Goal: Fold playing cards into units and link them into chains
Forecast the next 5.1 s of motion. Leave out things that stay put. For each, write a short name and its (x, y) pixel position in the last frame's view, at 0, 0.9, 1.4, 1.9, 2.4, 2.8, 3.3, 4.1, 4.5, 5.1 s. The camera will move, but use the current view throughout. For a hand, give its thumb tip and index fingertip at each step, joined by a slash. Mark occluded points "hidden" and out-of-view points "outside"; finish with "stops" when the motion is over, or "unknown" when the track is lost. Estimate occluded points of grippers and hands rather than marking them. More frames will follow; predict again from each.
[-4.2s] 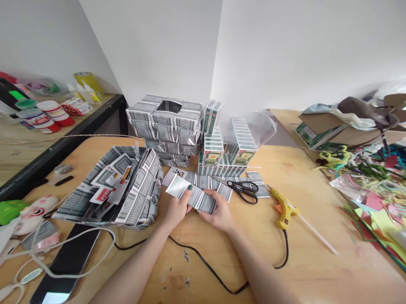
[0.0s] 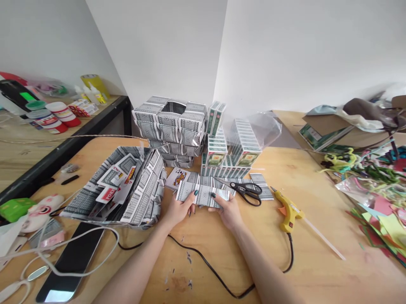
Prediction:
long chain of folded cards: (202, 195) (200, 192) (191, 188) (198, 189) (206, 182) (206, 190) (195, 221) (190, 237) stops
single playing card: hidden hidden hidden hidden hidden hidden (188, 187) (193, 186) (189, 186) (196, 192)
folded card unit: hidden hidden (202, 201) (202, 201) (202, 201) (202, 201) (202, 201) (204, 197) (209, 189) (213, 186)
left hand: (197, 194)/(193, 204) (195, 193)/(196, 205) (189, 189)/(189, 178) (187, 187)/(190, 185) (193, 198)/(199, 199) (189, 194)/(186, 179) (185, 190)/(186, 180) (185, 189)/(185, 185) (181, 186)/(182, 181) (186, 190)/(189, 185)
right hand: (214, 196)/(215, 191) (221, 193)/(217, 193) (213, 208)/(214, 183) (213, 195)/(217, 187) (221, 193)/(224, 184) (226, 191)/(225, 186) (217, 202)/(211, 198) (203, 205)/(208, 191) (210, 199)/(216, 185) (212, 196)/(220, 184)

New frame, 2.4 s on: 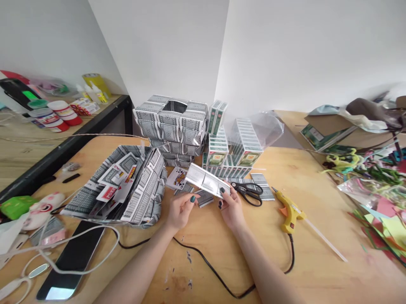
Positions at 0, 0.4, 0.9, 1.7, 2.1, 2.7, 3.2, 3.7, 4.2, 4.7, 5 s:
long chain of folded cards: (207, 182) (207, 189) (195, 220) (190, 237) stops
single playing card: hidden hidden (188, 187) (194, 185) (190, 185) (196, 192) (198, 196) (198, 198) (199, 199) (207, 202) (208, 206)
folded card unit: (205, 198) (205, 198) (205, 198) (204, 197) (210, 188) (214, 186) (213, 189) (211, 192) (206, 195) (213, 190) (202, 197)
left hand: (194, 197)/(199, 199) (189, 193)/(186, 178) (185, 189)/(186, 179) (186, 188)/(185, 184) (182, 185)/(183, 180) (187, 189)/(190, 185) (190, 192)/(194, 188) (191, 192)/(194, 191) (193, 193)/(195, 194) (199, 198)/(201, 198) (201, 197)/(200, 192)
right hand: (222, 192)/(224, 184) (227, 190)/(226, 185) (217, 202)/(211, 198) (204, 205)/(209, 191) (210, 198)/(217, 184) (213, 196)/(221, 184) (209, 199)/(220, 181) (205, 205)/(216, 183) (203, 208)/(212, 184) (215, 195)/(221, 181) (213, 196)/(211, 192)

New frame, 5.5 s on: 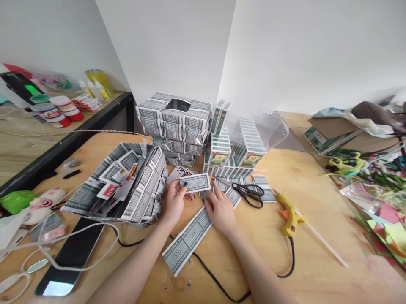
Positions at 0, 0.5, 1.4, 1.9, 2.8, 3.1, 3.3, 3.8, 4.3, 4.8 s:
single playing card: (199, 182) (197, 181) (201, 185) (202, 190) (202, 195) (203, 196) (204, 197) hidden hidden hidden
folded card unit: (187, 185) (185, 183) (189, 185) (190, 192) (191, 195) (192, 195) (195, 196) stops
folded card unit: (206, 193) (210, 194) (221, 190) (219, 191) (217, 196) (218, 195) (214, 198) stops
left hand: (188, 186)/(184, 183) (186, 186)/(183, 182) (190, 188)/(186, 182) (196, 191)/(193, 186) (195, 194)/(192, 189) (195, 193)/(193, 190) (197, 195)/(196, 191) (196, 193)/(197, 191) (194, 190)/(195, 189) (194, 190)/(195, 191)
right hand: (208, 201)/(205, 189) (206, 203)/(213, 185) (219, 190)/(220, 189) (216, 191)/(216, 191) (215, 195)/(216, 192) (215, 195)/(216, 193) (213, 197)/(213, 194) (212, 196)/(213, 193) (210, 200)/(213, 190) (209, 203)/(212, 190)

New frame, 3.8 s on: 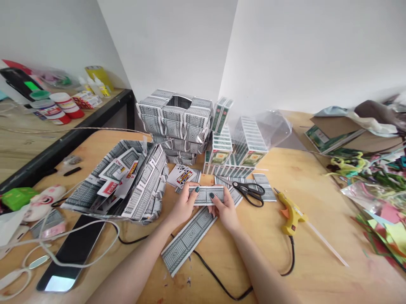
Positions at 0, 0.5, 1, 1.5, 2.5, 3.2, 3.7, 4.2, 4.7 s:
right hand: (213, 195)/(214, 191) (210, 199)/(214, 188) (210, 201)/(213, 188) (212, 197)/(214, 188) (215, 195)/(214, 190) (211, 197)/(213, 195) (215, 194)/(215, 189) (204, 208)/(210, 189) (204, 211)/(208, 193)

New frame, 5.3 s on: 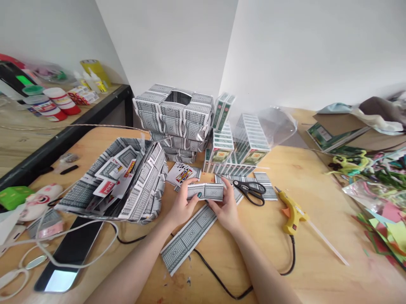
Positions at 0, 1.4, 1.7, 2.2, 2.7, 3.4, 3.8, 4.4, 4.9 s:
folded card unit: (214, 193) (209, 193) (207, 196) (209, 195) (208, 195) (212, 193) (213, 196) (213, 193) (218, 193)
left hand: (197, 194)/(197, 184) (199, 192)/(194, 185) (199, 194)/(195, 188) (198, 194)/(193, 187) (200, 194)/(194, 187) (202, 195)/(197, 188) (201, 197)/(197, 189) (195, 190)/(193, 182) (186, 186)/(190, 176)
right hand: (208, 201)/(220, 179) (219, 193)/(213, 190) (217, 197)/(212, 189) (215, 196)/(211, 190) (215, 195)/(210, 188) (211, 196)/(213, 190) (212, 194)/(211, 194) (216, 194)/(213, 192) (222, 198)/(218, 196)

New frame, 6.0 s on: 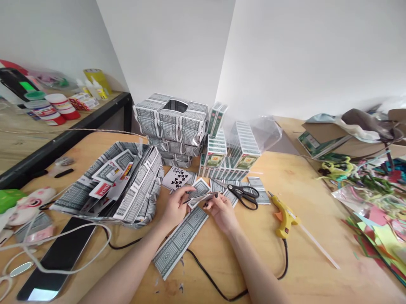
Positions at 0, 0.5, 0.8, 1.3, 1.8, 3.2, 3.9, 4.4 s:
folded card unit: (192, 201) (185, 189) (184, 188) (173, 179) stops
folded card unit: (207, 196) (203, 194) (201, 191) (191, 183) stops
face playing card: (199, 191) (198, 201) (200, 200) (212, 193) (212, 188) (210, 189) (208, 192) (208, 193)
left hand: (188, 195)/(194, 191) (195, 196)/(197, 193) (193, 196)/(194, 198) (182, 185)/(179, 193) stops
right hand: (215, 195)/(213, 201) (211, 196)/(208, 206) (214, 194)/(209, 199) (219, 193)/(219, 191) (220, 193)/(223, 192) (212, 196)/(213, 194) stops

